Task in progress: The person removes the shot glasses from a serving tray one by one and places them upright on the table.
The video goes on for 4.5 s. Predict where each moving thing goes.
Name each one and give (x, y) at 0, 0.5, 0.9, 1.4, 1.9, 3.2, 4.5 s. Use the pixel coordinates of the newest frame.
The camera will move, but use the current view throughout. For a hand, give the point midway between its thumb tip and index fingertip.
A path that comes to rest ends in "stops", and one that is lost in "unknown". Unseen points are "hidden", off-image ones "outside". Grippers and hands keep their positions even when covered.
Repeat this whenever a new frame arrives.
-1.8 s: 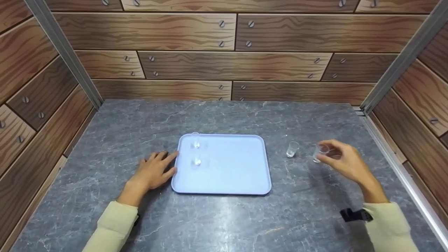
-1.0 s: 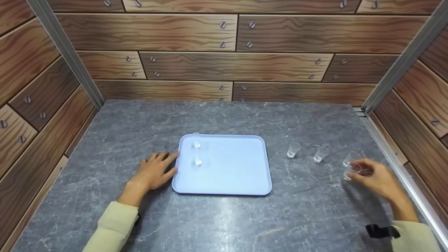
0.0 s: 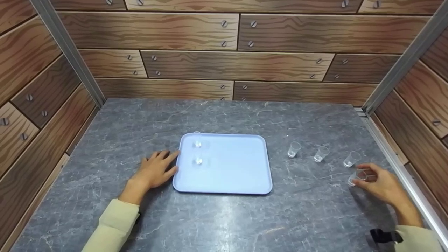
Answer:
right hand: (357, 175) (346, 158) (311, 156) (286, 148) (266, 147) (237, 150) (215, 156)

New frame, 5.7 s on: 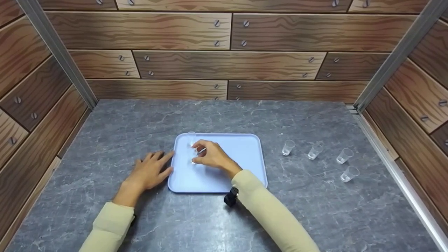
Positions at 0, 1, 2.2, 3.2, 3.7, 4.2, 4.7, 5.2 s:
clear shot glass: (194, 157) (197, 156) (223, 149) (256, 154) (275, 158) (298, 164) (313, 168) (320, 172)
right hand: (200, 157) (201, 158) (228, 152) (259, 156) (278, 160) (299, 166) (314, 169) (321, 172)

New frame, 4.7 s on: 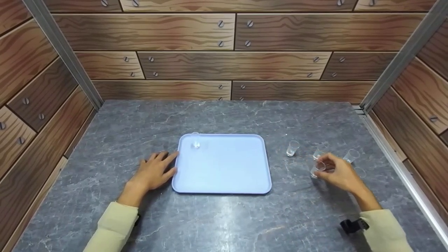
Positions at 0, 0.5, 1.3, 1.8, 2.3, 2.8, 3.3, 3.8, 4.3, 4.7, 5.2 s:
clear shot glass: (196, 140) (196, 140) (196, 140) (196, 140) (196, 140) (196, 140) (196, 140) (197, 140) (197, 142) (200, 145) (224, 148)
right hand: (319, 170) (326, 174) (327, 166) (293, 154) (261, 153) (235, 150) (214, 145) (202, 142) (202, 144) (205, 147) (228, 151)

